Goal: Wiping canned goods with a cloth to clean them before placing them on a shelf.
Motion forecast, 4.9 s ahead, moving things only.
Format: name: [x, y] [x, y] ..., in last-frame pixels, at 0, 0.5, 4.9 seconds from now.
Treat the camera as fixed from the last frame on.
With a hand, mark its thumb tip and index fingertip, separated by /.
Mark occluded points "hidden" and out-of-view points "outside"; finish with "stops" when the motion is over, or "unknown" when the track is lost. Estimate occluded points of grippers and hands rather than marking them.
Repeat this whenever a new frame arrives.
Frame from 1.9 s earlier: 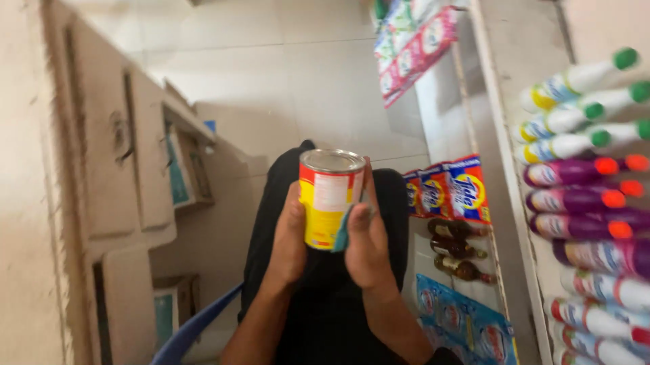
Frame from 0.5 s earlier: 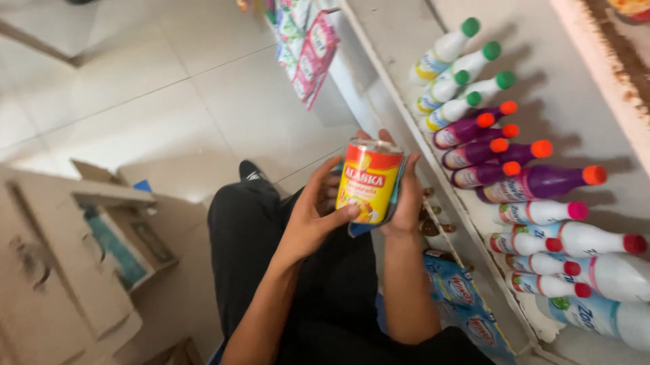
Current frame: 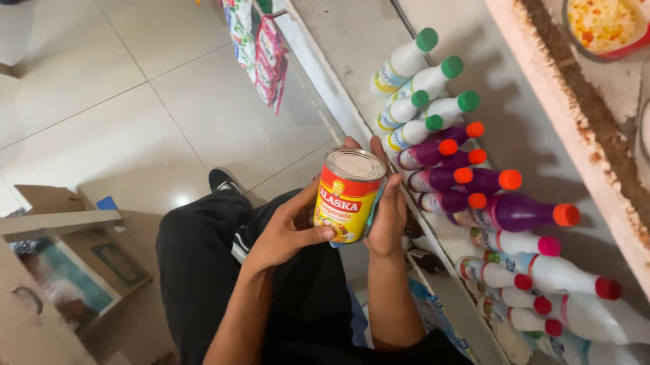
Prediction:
red and yellow Alaska milk can: [347, 196] [397, 148] hidden
teal and grey cloth: [374, 208] [404, 187] hidden
left hand: [341, 240]/[332, 171] [373, 214]/[372, 148] outside
right hand: [398, 176]/[372, 138] [438, 151]/[417, 122] unknown

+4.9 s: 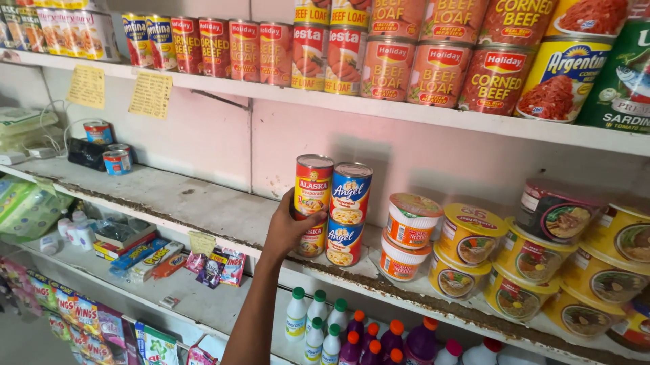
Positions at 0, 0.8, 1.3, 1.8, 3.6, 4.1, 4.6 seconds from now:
left hand: [332, 218]/[301, 190] [335, 245]/[290, 195] [307, 319]/[288, 266] outside unknown

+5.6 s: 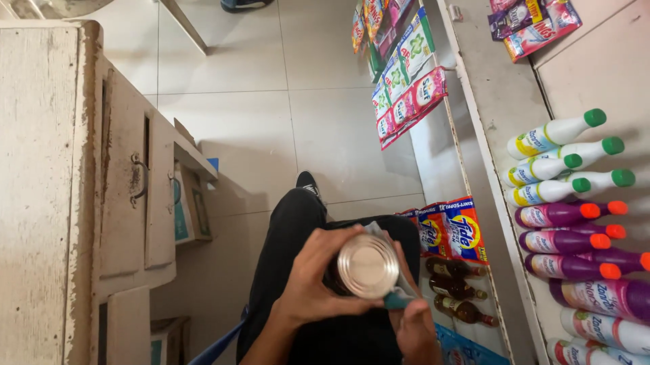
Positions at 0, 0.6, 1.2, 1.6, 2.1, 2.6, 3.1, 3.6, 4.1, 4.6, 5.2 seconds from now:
teal and grey cloth: [397, 294] [405, 273] [372, 303] [372, 316] [401, 278] [410, 272] [418, 273] [413, 288] [388, 256] [379, 266] [379, 262]
dark red Alpine milk can: [364, 270] [377, 288] [359, 258] [374, 269] [373, 273] [373, 280] [379, 276] [372, 267] [359, 260] [352, 275] [353, 279]
left hand: [377, 305]/[359, 229] [387, 323]/[373, 239] [381, 295]/[355, 220] [391, 304]/[367, 226] [391, 299]/[363, 228] [386, 306]/[366, 233] [389, 303]/[373, 229] [393, 310]/[354, 220] [381, 292]/[355, 220] [377, 311]/[354, 226] [373, 314]/[363, 234]
right hand: [423, 300]/[394, 242] [433, 304]/[405, 239] [407, 330]/[405, 240] [395, 318]/[396, 240] [405, 312]/[405, 242] [421, 304]/[412, 233] [427, 302]/[422, 230] [417, 304]/[410, 239] [417, 318]/[379, 263] [394, 314]/[386, 234] [402, 305]/[403, 234]

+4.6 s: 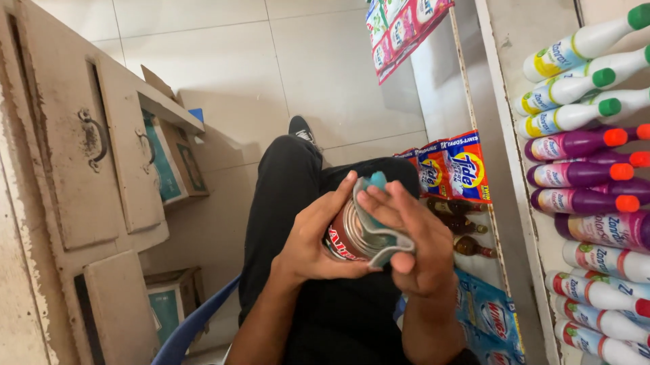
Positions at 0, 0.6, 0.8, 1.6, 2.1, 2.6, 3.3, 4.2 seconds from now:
teal and grey cloth: [381, 223] [382, 219] [380, 217] [387, 182] [392, 190] [404, 211] [401, 228] [416, 203]
dark red Alpine milk can: [351, 231] [353, 234] [351, 225] [366, 231] [364, 229] [372, 245] [365, 249] [381, 225]
left hand: [380, 267]/[352, 177] [376, 269]/[363, 185] [377, 261]/[350, 175] [386, 273]/[353, 179] [379, 269]/[351, 180] [383, 288]/[364, 201] [374, 285]/[356, 199] [388, 259]/[375, 177]
right hand: [399, 276]/[389, 185] [408, 267]/[410, 185] [418, 291]/[402, 207] [381, 266]/[403, 205] [385, 264]/[407, 210] [410, 277]/[400, 209] [387, 288]/[402, 212] [412, 261]/[422, 188]

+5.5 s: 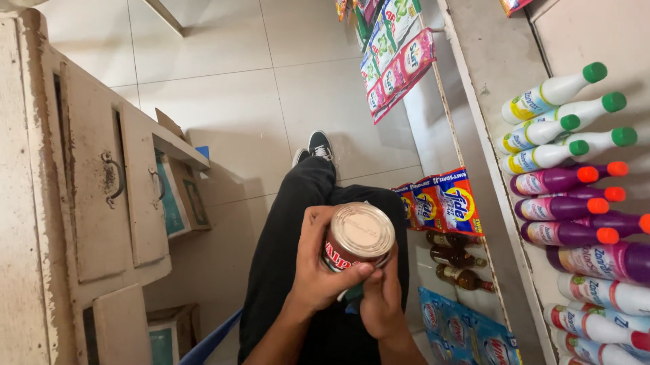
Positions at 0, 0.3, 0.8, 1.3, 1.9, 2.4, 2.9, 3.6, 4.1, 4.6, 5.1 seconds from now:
teal and grey cloth: [355, 291] [408, 259] [391, 245] [392, 258] [344, 263] [345, 273] [382, 258] [386, 260] [381, 272] [378, 264] [368, 280]
dark red Alpine milk can: [356, 243] [370, 262] [359, 247] [359, 256] [349, 230] [337, 233] [358, 246] [361, 254] [364, 251] [375, 215] [372, 230]
left hand: [372, 270]/[354, 213] [376, 295]/[365, 224] [348, 261]/[340, 211] [345, 265]/[342, 215] [330, 230]/[341, 205] [323, 230]/[332, 203] [350, 248]/[351, 209] [353, 266]/[354, 212] [360, 270]/[356, 212] [377, 242]/[369, 170] [362, 251]/[371, 189]
right hand: [379, 272]/[378, 228] [427, 271]/[394, 221] [397, 259]/[382, 204] [400, 269]/[383, 210] [360, 253]/[384, 215] [365, 259]/[368, 220] [392, 255]/[385, 197] [390, 273]/[397, 201] [399, 278]/[401, 205] [390, 266]/[398, 201] [400, 277]/[413, 203]

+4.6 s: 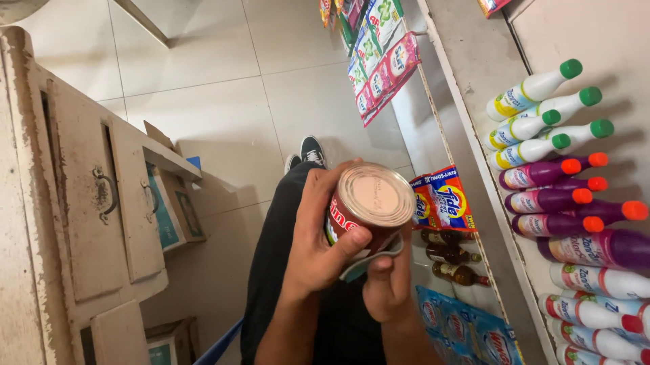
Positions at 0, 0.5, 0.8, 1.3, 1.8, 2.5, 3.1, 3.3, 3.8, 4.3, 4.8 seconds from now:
teal and grey cloth: [372, 260] [362, 276] [392, 267] [362, 269] [396, 262] [396, 256] [392, 268] [363, 271] [364, 273] [374, 277] [379, 263]
dark red Alpine milk can: [366, 212] [364, 226] [374, 239] [357, 224] [375, 237] [376, 231] [370, 235] [358, 224] [358, 229] [359, 238] [367, 233]
left hand: [368, 236]/[358, 168] [354, 246]/[361, 187] [372, 262]/[372, 198] [347, 237]/[349, 187] [372, 255]/[369, 196] [374, 244]/[369, 193] [364, 255]/[363, 199] [353, 239]/[353, 190] [352, 242]/[351, 192] [343, 235]/[351, 195] [339, 223]/[347, 194]
right hand: [383, 260]/[389, 197] [393, 270]/[404, 199] [423, 270]/[413, 190] [388, 271]/[400, 196] [420, 257]/[418, 189] [417, 257]/[432, 194] [411, 268]/[423, 199] [389, 261]/[402, 204] [384, 264]/[398, 209] [394, 271]/[404, 208] [399, 256]/[412, 185]

